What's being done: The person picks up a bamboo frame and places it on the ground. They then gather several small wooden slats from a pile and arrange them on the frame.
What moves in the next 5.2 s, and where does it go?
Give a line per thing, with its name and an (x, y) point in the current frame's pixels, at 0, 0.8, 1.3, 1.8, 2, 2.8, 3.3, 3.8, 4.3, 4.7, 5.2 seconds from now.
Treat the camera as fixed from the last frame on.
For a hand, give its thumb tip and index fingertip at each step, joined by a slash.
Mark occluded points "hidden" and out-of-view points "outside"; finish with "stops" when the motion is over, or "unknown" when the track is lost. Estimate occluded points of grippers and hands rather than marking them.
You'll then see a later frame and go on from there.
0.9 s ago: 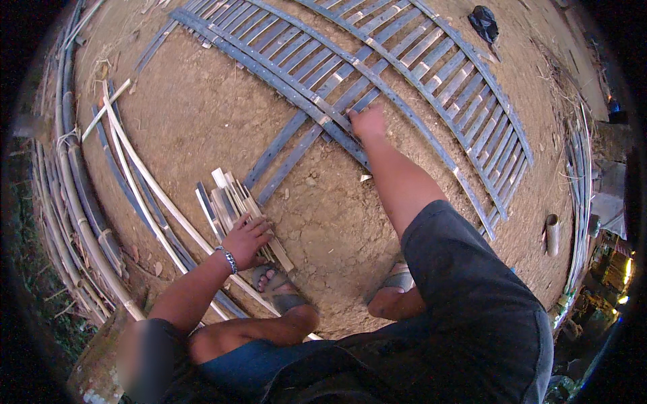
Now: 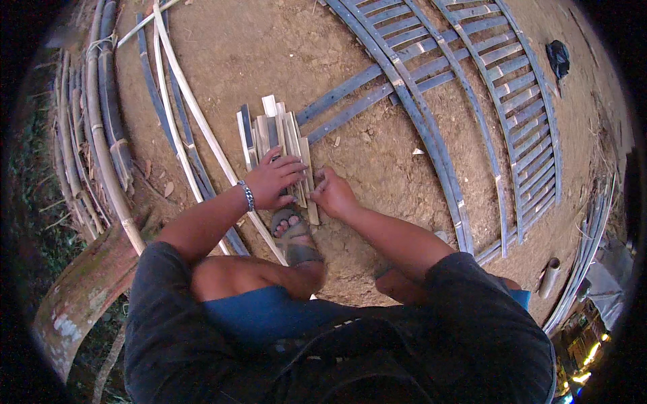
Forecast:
short dark bamboo slat: (308, 180) (300, 165) (300, 162) (365, 164) (383, 153) (389, 144) (428, 107) (438, 101) stops
short dark bamboo slat: hidden hidden hidden hidden (304, 156) (304, 156) (304, 156) (304, 156) (304, 156) (300, 152) (333, 162)
short dark bamboo slat: hidden hidden hidden hidden hidden hidden hidden hidden (295, 158) (295, 158) (327, 155)
left hand: (289, 199)/(302, 178) (286, 187)/(297, 172) (295, 172)/(289, 160) (330, 170)/(321, 147) (318, 175)/(311, 158) (313, 175)/(307, 161) (309, 178)/(304, 165) (307, 178)/(303, 165) (279, 153)/(274, 143) (266, 159)/(243, 141) (301, 173)/(295, 150)
right hand: (310, 195)/(319, 177) (303, 199)/(307, 191) (301, 199)/(305, 188) (336, 188)/(354, 178) (366, 156)/(390, 149) (363, 161)/(376, 138) (387, 136)/(393, 121) (401, 126)/(402, 115) (363, 149)/(367, 135) (301, 180)/(309, 168) (323, 180)/(322, 173)

